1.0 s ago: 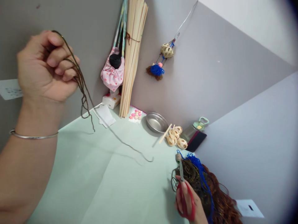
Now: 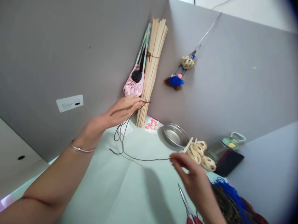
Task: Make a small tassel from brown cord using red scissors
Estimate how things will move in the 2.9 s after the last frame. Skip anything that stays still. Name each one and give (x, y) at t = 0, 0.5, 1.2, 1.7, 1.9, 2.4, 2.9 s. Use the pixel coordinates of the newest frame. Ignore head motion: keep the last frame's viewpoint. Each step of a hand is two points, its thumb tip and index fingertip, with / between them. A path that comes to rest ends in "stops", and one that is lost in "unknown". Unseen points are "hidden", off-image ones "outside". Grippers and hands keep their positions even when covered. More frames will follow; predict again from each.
length of brown cord: (123, 134) (151, 161) (158, 171) (144, 173) (154, 170) (157, 166) (159, 167)
left hand: (147, 105)/(148, 111) (170, 137)/(170, 147) (180, 166)/(171, 176) (162, 173)/(163, 182) (159, 172)/(167, 163) (184, 156)/(183, 156) (183, 148)/(181, 149)
right hand: (172, 162)/(169, 161) (199, 167)/(196, 164) (183, 173)/(179, 174) (166, 172)/(154, 169) (181, 164)/(180, 163) (182, 160)/(180, 158) (187, 160)/(186, 157)

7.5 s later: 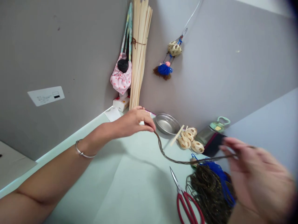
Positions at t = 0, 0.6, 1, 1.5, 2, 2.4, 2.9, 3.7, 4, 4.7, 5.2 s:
length of brown cord: (172, 160) (162, 159) (151, 159) (155, 163) (158, 160) (161, 152) (158, 154) (189, 129) (179, 135) (165, 152) (162, 155)
left hand: (155, 130)/(154, 131) (163, 142)/(167, 140) (165, 141)/(166, 144) (169, 145)/(167, 147) (173, 148)/(168, 132) (171, 142)/(174, 131) (172, 134)/(171, 134) (155, 119)/(156, 121) (155, 111)/(156, 113) (169, 152)/(171, 143) (174, 152)/(168, 139)

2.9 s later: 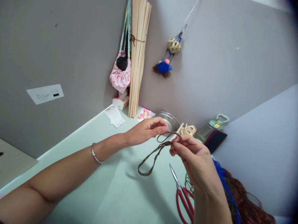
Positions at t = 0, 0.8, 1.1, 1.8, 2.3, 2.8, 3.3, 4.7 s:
length of brown cord: (157, 151) (188, 126) (178, 132) (164, 149) (162, 152) (169, 149) (181, 146) (169, 139)
left hand: (171, 131)/(171, 132) (155, 117)/(156, 118) (154, 109)/(155, 111) (168, 149)/(170, 140) (173, 148)/(167, 136) (172, 141)/(172, 140) (173, 145)/(171, 143) (171, 135)/(168, 133)
right hand: (173, 143)/(175, 143) (224, 136)/(230, 136) (203, 137)/(207, 135) (168, 149)/(169, 144) (168, 151)/(168, 145) (180, 147)/(180, 144) (194, 140)/(195, 139) (176, 141)/(181, 136)

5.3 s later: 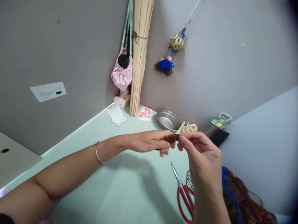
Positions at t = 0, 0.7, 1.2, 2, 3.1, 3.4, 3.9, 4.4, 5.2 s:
length of brown cord: (170, 138) (173, 129) (159, 127) (164, 154) hidden hidden (156, 160) (151, 163) (155, 172)
dark brown cord strand: hidden hidden hidden (191, 167) (188, 167) (188, 171) (177, 164) (167, 172) hidden
left hand: (176, 144)/(180, 151) (169, 121)/(165, 134) (164, 117)/(160, 125) (172, 146)/(168, 153) (186, 160)/(182, 167) (187, 166)/(182, 171) (165, 154)/(159, 160) (160, 156)/(154, 164) (163, 161)/(156, 171)
right hand: (181, 137)/(183, 137) (183, 134)/(184, 135) (174, 142)/(172, 140) (194, 170)/(192, 171) (195, 170)/(192, 170) (190, 170)/(187, 171) (195, 166)/(191, 160) (172, 171)/(171, 177) (160, 170)/(160, 174)

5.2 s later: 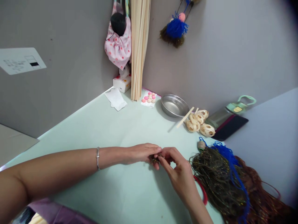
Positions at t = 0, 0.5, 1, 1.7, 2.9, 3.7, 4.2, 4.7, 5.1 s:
length of brown cord: (155, 159) (164, 154) (168, 150) (164, 149) (170, 148) (170, 149) (169, 151) (168, 153) (176, 153)
left hand: (165, 148)/(157, 157) (166, 148)/(158, 159) (162, 144)/(160, 147) (167, 148)/(163, 148) (166, 153)/(164, 152) (166, 149)/(163, 148) stops
right hand: (161, 156)/(161, 160) (168, 155)/(164, 154) (167, 150)/(169, 150) (161, 152)/(161, 147) (167, 148)/(165, 151) (167, 148)/(166, 150) (162, 153)/(162, 151) (163, 154)/(159, 148) (169, 150)/(168, 146)

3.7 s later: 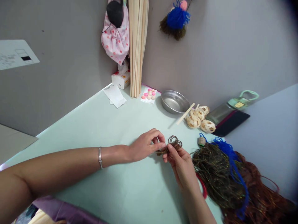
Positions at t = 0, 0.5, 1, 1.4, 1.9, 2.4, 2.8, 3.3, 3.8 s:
length of brown cord: (171, 146) (170, 148) (169, 150) (176, 149) (171, 147) (169, 154) (167, 143) (165, 143) (161, 142)
left hand: (166, 146)/(164, 145) (164, 144)/(163, 144) (168, 141)/(166, 144) (170, 145)/(165, 144) (166, 145)/(166, 141) (166, 154)/(169, 155) (166, 140)/(166, 139) (164, 142)/(165, 138) (167, 143)/(164, 142)
right hand: (168, 144)/(166, 147) (163, 150)/(162, 148) (163, 150)/(160, 145) (169, 146)/(168, 143) (168, 148)/(166, 146) (163, 152)/(162, 153) (168, 149)/(166, 143) (170, 146)/(167, 148) (169, 148)/(165, 147)

